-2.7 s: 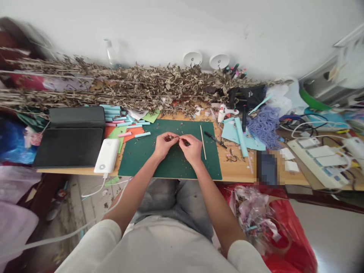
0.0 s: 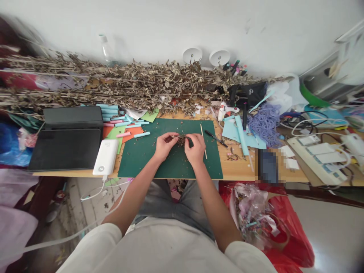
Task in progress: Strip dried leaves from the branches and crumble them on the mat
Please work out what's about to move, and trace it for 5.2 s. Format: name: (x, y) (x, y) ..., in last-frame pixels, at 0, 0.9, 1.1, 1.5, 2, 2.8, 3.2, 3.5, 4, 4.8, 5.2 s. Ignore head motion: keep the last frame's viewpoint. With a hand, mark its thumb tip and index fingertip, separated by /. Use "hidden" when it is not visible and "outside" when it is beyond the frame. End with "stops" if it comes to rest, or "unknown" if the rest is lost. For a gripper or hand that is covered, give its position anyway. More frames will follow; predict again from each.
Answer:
right hand: (187, 139)/(185, 137) (183, 141)/(180, 141) (183, 141)/(180, 139) (184, 141)/(182, 142) (183, 141)/(182, 135) (186, 140)/(183, 139) (184, 141)/(183, 136) (184, 141)/(180, 140) (188, 139)/(184, 138) (183, 141)/(179, 139) (183, 142)/(179, 142)

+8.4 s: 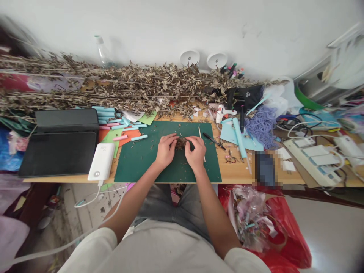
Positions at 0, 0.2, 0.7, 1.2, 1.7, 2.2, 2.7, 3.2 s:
left hand: (175, 140)/(179, 137) (174, 146)/(178, 141) (172, 140)/(175, 135) (171, 153)/(175, 142) (161, 159)/(164, 150) (163, 161)/(167, 152) stops
right hand: (189, 142)/(184, 139) (183, 143)/(179, 142) (185, 141)/(180, 140) (179, 128)/(178, 125) (188, 82)/(185, 82) (178, 73)/(182, 78) (156, 92)/(153, 87) (147, 87)/(146, 89)

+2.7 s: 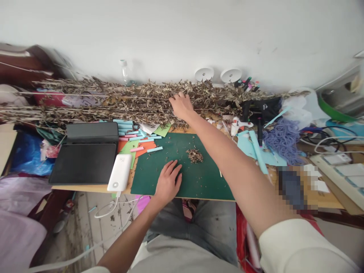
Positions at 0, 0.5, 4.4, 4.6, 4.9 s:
long dried branch: hidden hidden hidden (230, 188) (225, 181)
left hand: (180, 174)/(183, 166) (181, 176)/(184, 167) (199, 157)/(197, 154) (204, 165)/(201, 162) (192, 165)/(192, 160)
right hand: (172, 106)/(170, 101) (163, 102)/(162, 103) unknown

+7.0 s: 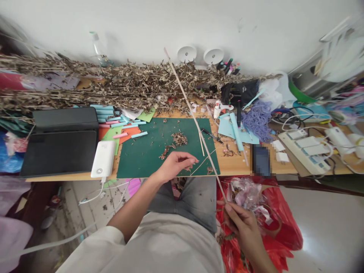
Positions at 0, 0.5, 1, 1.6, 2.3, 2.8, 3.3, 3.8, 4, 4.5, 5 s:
long dried branch: (201, 136) (194, 134) (188, 131) (212, 121) (215, 117) (215, 119) (222, 101) (185, 116) (175, 119) (174, 118) (199, 110)
small bunch of dried leaves: (164, 153) (164, 153) (164, 153) (164, 153) (163, 143) (160, 140) stops
left hand: (197, 160)/(198, 163) (159, 143)/(161, 136) (200, 161)/(201, 158) (203, 171)/(205, 171) (162, 143)/(167, 131) (182, 138)/(186, 132) (195, 148)/(200, 147) (211, 160)/(209, 159) (206, 154)/(203, 153) (191, 142)/(190, 137) (190, 145)/(191, 144)
right hand: (226, 206)/(218, 205) (218, 198)/(211, 198) (210, 193)/(202, 191) (227, 190)/(220, 185) (229, 187)/(223, 182) (228, 185)/(222, 181) (225, 155)/(218, 154) (207, 140)/(197, 136) (206, 172)/(204, 163) (216, 183)/(213, 181) (224, 177)/(221, 175)

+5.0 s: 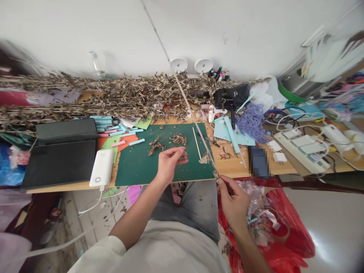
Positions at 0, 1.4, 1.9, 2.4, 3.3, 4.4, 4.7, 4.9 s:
long dried branch: (192, 116) (169, 120) (166, 133) (174, 126) (169, 123) (173, 122) (167, 123) (163, 127)
left hand: (184, 149)/(186, 149) (191, 158)/(190, 156) (186, 161)/(189, 161) (186, 168)/(189, 167) (189, 159)/(189, 157) (170, 151)/(171, 146) (181, 157)/(184, 150) (182, 156)/(183, 153)
right hand: (220, 180)/(218, 178) (209, 179)/(206, 177) (203, 177)/(202, 174) (204, 174)/(202, 171) (192, 170)/(191, 165) (198, 169)/(194, 166) (191, 168)/(188, 164) (189, 170)/(188, 162)

